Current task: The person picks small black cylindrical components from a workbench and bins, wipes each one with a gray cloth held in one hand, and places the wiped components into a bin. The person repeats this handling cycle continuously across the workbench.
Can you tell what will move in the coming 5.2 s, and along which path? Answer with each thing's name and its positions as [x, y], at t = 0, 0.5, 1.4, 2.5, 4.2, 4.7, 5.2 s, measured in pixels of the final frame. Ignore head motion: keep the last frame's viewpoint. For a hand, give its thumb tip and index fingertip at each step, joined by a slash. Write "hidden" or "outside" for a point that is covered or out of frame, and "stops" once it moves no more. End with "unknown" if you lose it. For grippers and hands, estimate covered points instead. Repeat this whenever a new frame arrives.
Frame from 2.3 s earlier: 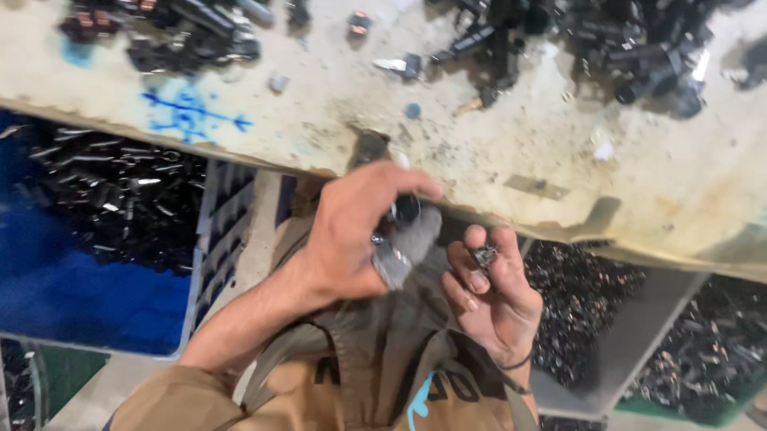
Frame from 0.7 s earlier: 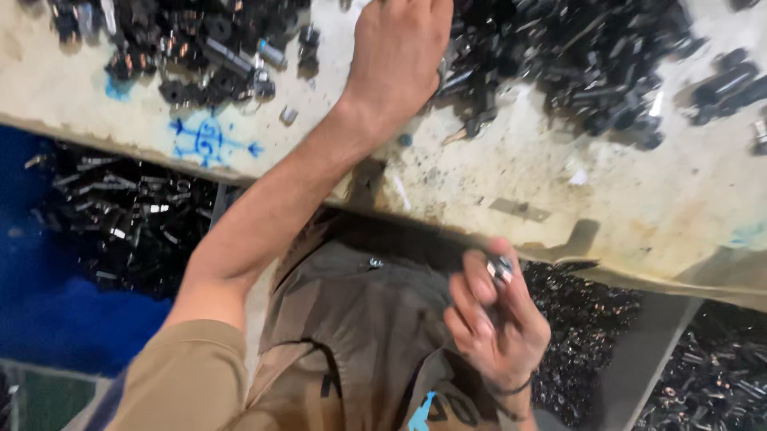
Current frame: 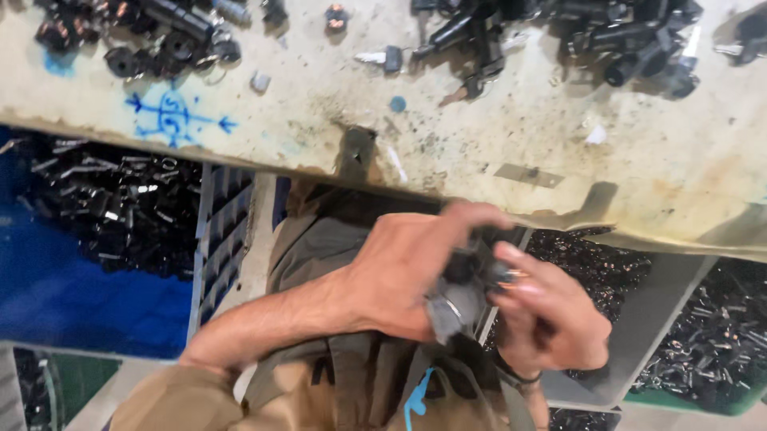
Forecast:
black lock cylinder: [467, 266] [422, 262] hidden hidden hidden hidden hidden
handful of small black switch caps: [503, 275] [512, 262] [525, 242] hidden hidden hidden hidden
left hand: [478, 296]/[495, 220] [380, 294]/[440, 200] [411, 159]/[400, 144] [406, 319]/[503, 223] unknown
right hand: [510, 290]/[527, 269] [434, 284]/[440, 265] [547, 257]/[533, 221] [448, 305]/[457, 286] [526, 203]/[569, 189] [525, 208]/[571, 187] [597, 263]/[591, 252]

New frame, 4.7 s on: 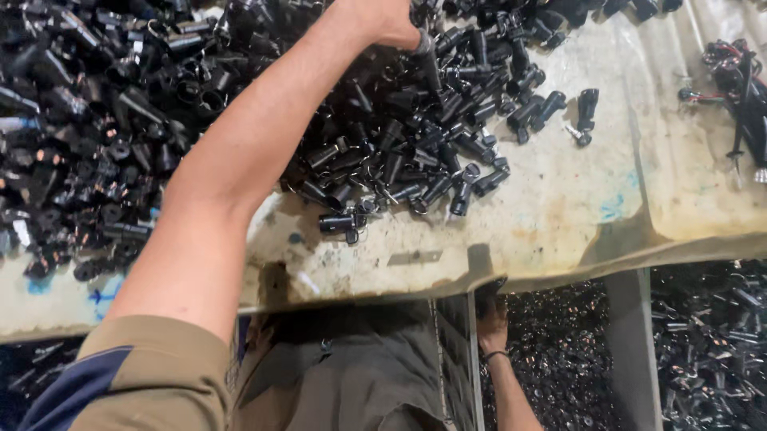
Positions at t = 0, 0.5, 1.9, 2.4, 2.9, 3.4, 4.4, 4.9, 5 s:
black lock cylinder: hidden hidden [333, 249] [363, 382] [360, 401] hidden hidden hidden hidden
handful of small black switch caps: hidden [518, 335] [571, 351] [443, 356] [392, 393] [434, 329] [403, 364] [384, 399] [392, 381]
left hand: [422, 42]/[406, 16] [453, 133]/[428, 70] [327, 268]/[337, 239] [379, 394]/[378, 352] outside/[372, 337] [142, 409]/[113, 376] [362, 389]/[348, 367] [366, 417]/[353, 333] outside/[367, 325]
right hand: [455, 284]/[484, 255] [537, 313]/[529, 304] [593, 342]/[593, 329] [460, 352]/[453, 334] [375, 389]/[379, 379] [454, 307]/[431, 306] [414, 357]/[415, 347] [372, 384]/[380, 370] [368, 393]/[365, 377]

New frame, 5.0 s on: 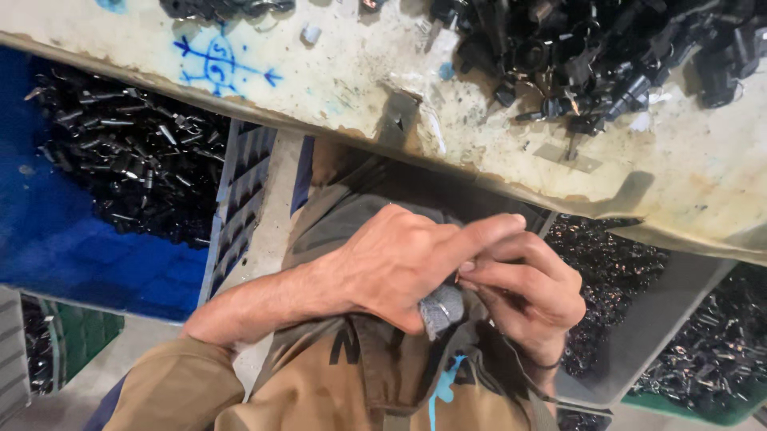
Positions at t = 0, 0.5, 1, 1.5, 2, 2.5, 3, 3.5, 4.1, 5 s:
black lock cylinder: hidden hidden hidden [425, 216] [462, 271] hidden hidden hidden hidden hidden
black lock cylinder: hidden hidden hidden hidden hidden hidden hidden hidden outside [460, 250]
handful of small black switch caps: [505, 283] [526, 242] [527, 266] [516, 259] [524, 252] [533, 246] [541, 244] [526, 300] [503, 238] [518, 266]
left hand: [430, 309]/[504, 215] [227, 154]/[201, 72] unknown
right hand: [464, 282]/[475, 267] [562, 227]/[538, 184] [568, 249]/[553, 207] [546, 260]/[543, 243] [462, 269]/[470, 248] [578, 212]/[551, 195] [583, 238]/[572, 202] [488, 262]/[505, 255] [530, 204]/[504, 203] [532, 278]/[542, 263]

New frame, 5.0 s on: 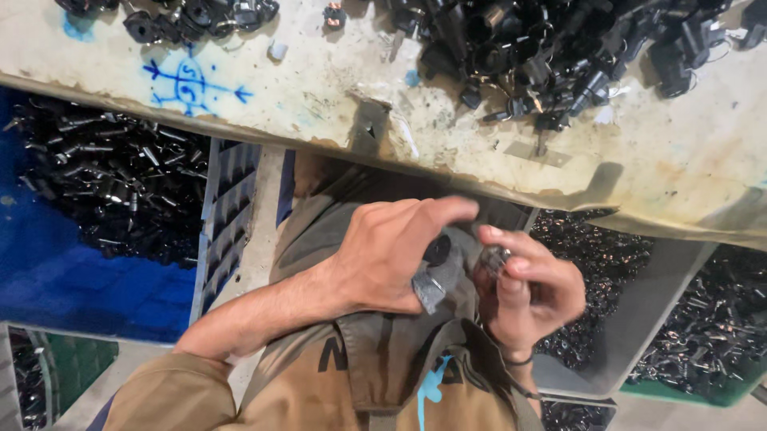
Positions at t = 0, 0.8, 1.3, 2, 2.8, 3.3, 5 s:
black lock cylinder: hidden [291, 57] [432, 243] [447, 271] hidden hidden hidden
handful of small black switch caps: [495, 261] [472, 236] [478, 247] [498, 251] [521, 257] [516, 256] [525, 243]
left hand: [457, 277]/[465, 206] [355, 85]/[315, 24] [465, 269]/[461, 234] [439, 315]/[494, 204] [418, 91]/[450, 60] [459, 250]/[449, 204] outside
right hand: [509, 272]/[517, 257] [500, 208]/[461, 186] [486, 265]/[494, 242] [451, 275]/[464, 261] [565, 245]/[521, 234] [548, 269]/[547, 251] [560, 226]/[549, 208]

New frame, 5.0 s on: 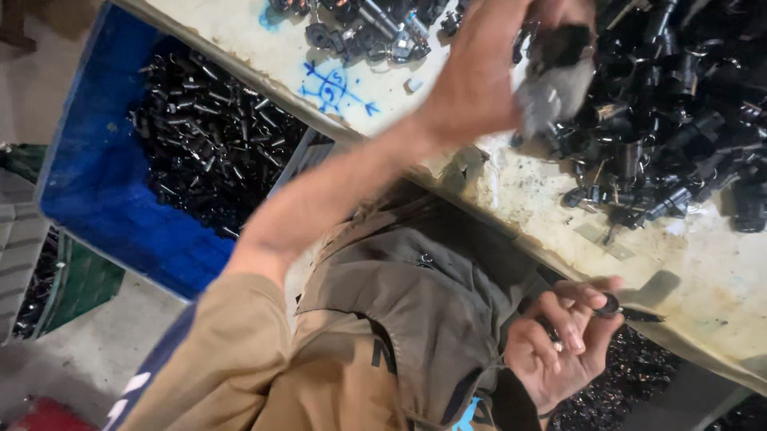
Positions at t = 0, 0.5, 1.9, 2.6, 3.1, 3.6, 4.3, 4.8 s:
black lock cylinder: [561, 48] [516, 297] hidden hidden hidden hidden hidden hidden
black lock cylinder: hidden hidden [505, 183] [511, 323] hidden hidden hidden hidden
black lock cylinder: hidden [554, 145] [554, 145] [554, 145] [554, 145] [559, 143] [508, 226] [399, 195]
handful of small black switch caps: [575, 323] [548, 323] [545, 306] hidden hidden [566, 321] hidden hidden
left hand: [593, 77]/[565, 16] [527, 327]/[555, 248] [543, 235]/[530, 194] [489, 350]/[590, 276] [411, 279]/[481, 210] [531, 158]/[567, 135] [499, 244]/[528, 214] [439, 196]/[420, 180]
right hand: [614, 320]/[610, 299] [536, 319]/[562, 315] [579, 308]/[558, 289] [509, 329]/[536, 316] [511, 290]/[513, 285] [597, 337]/[588, 307] [584, 287]/[593, 282] [497, 216]/[515, 197]

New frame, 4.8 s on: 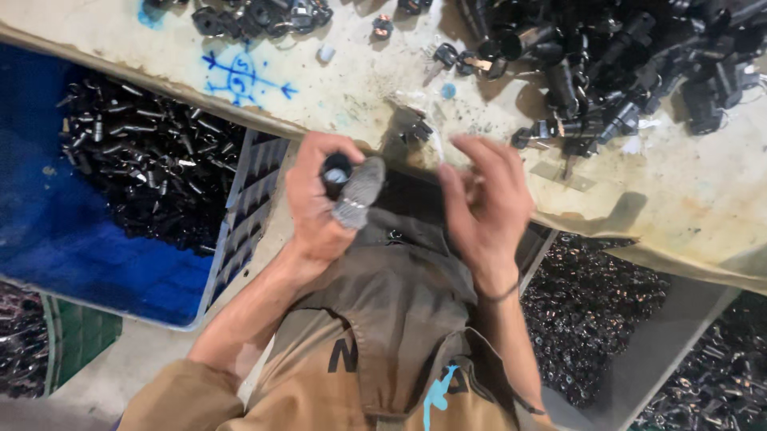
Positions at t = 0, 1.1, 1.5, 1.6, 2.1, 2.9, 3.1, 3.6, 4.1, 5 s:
black lock cylinder: hidden hidden hidden hidden hidden hidden outside [430, 207] [507, 301] [704, 254]
handful of small black switch caps: hidden hidden hidden hidden hidden [657, 360] [674, 364] [640, 324] [621, 309] [592, 290]
left hand: [378, 166]/[355, 154] [412, 284]/[491, 194] [232, 226]/[188, 141] [307, 211]/[306, 133] [533, 94]/[593, 83] outside [568, 27]/outside [476, 230]/[450, 200] [523, 330]/[536, 290] [661, 260]/[758, 219]
right hand: [448, 173]/[460, 149] [445, 255]/[446, 241] [638, 280]/[665, 276] [594, 266]/[595, 274] [526, 251]/[540, 238] [693, 360]/[704, 347] [723, 371]/[720, 363] [695, 339]/[699, 319] [659, 319]/[653, 310] [625, 285]/[626, 264]

